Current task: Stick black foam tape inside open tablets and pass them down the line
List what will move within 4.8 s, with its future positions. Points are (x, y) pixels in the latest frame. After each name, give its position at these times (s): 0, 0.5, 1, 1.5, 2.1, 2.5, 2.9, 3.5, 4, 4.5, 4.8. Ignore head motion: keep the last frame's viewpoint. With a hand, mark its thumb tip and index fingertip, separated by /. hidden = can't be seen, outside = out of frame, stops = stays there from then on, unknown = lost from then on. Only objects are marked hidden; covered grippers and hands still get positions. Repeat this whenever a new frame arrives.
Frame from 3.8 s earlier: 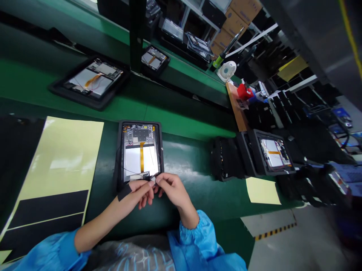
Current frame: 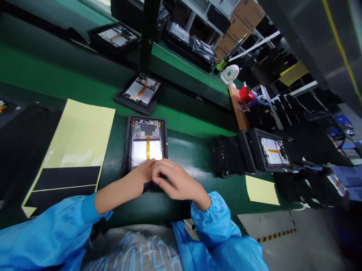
black foam tape strip: hidden (169, 161) (163, 163) (159, 163) (159, 165) (161, 166) (162, 167) (161, 168) hidden hidden hidden
right hand: (157, 177)/(157, 183) (175, 171)/(171, 164) (170, 170)/(164, 165) (170, 170)/(162, 164) (170, 170)/(163, 167) (170, 171)/(162, 167) (168, 170)/(163, 168) (162, 174)/(159, 166) (158, 179)/(157, 167) (165, 171)/(162, 165) (164, 168)/(161, 165)

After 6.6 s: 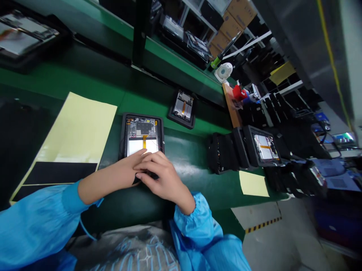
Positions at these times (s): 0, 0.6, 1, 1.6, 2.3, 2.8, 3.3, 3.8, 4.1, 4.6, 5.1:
black foam tape strip: hidden hidden (142, 176) (152, 172) (169, 161) (159, 163) stops
left hand: (145, 172)/(153, 168) (145, 173)/(156, 171) (146, 172)/(150, 171) (149, 173)/(156, 172) (161, 150)/(159, 155) (159, 143)/(160, 147) (161, 160)/(157, 164) (157, 153)/(154, 159) (156, 150)/(154, 155) (156, 135)/(155, 141) (161, 158)/(156, 163)
right hand: (136, 174)/(133, 173) (145, 172)/(141, 176) (143, 171)/(142, 174) (154, 170)/(151, 173) (168, 168)/(169, 160) (158, 175)/(157, 162) (151, 180)/(155, 166) stops

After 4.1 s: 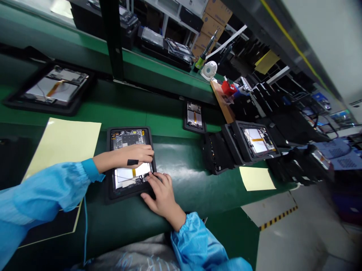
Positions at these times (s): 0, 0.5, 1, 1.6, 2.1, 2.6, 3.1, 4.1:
black foam tape strip: (147, 175) (147, 175) (147, 175) (150, 172) (148, 155) (151, 156) (149, 158) (147, 159)
left hand: (146, 160)/(144, 166) (145, 145)/(145, 151) (150, 168)/(147, 174) (148, 152)/(146, 157) (146, 153)/(145, 156) (150, 157)/(146, 156) (150, 152)/(145, 154) (138, 146)/(142, 142)
right hand: (142, 195)/(144, 177) (144, 192)/(145, 176) (144, 193)/(145, 177) (151, 180)/(150, 173) (148, 159)/(150, 158) (151, 159)/(149, 155) (151, 164)/(148, 163) (150, 170)/(148, 164)

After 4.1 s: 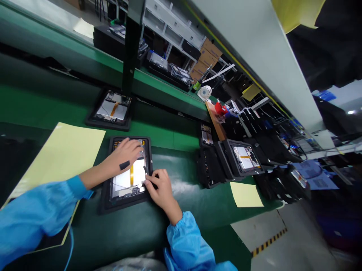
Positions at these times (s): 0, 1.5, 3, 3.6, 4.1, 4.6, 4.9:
open tablet in black tray: (129, 172) (149, 125) stops
open tablet in black tray: (206, 135) hidden (146, 173) (141, 176) (145, 177) (144, 174) (136, 171)

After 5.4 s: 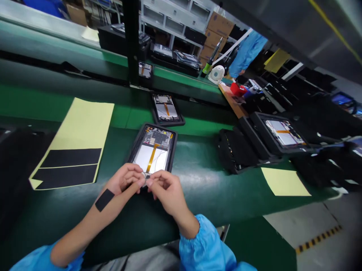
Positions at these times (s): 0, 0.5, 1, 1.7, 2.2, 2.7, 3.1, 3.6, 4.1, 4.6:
black foam tape strip: hidden hidden hidden hidden hidden hidden (149, 202) (159, 173) (156, 174) (157, 178)
left hand: (144, 177)/(142, 171) (144, 181)/(153, 180) (142, 178)/(149, 177) (148, 182)/(157, 178) (149, 182)/(154, 180) (153, 180)/(158, 184) (149, 184)/(154, 187) (149, 179)/(154, 181) stops
right hand: (145, 182)/(146, 183) (163, 179)/(162, 180) (160, 181)/(165, 175) (163, 174)/(158, 173) (162, 175)/(158, 176) (138, 206)/(129, 209) (153, 202)/(149, 207) (169, 185)/(163, 174) (168, 185)/(160, 175) (170, 186)/(161, 177)

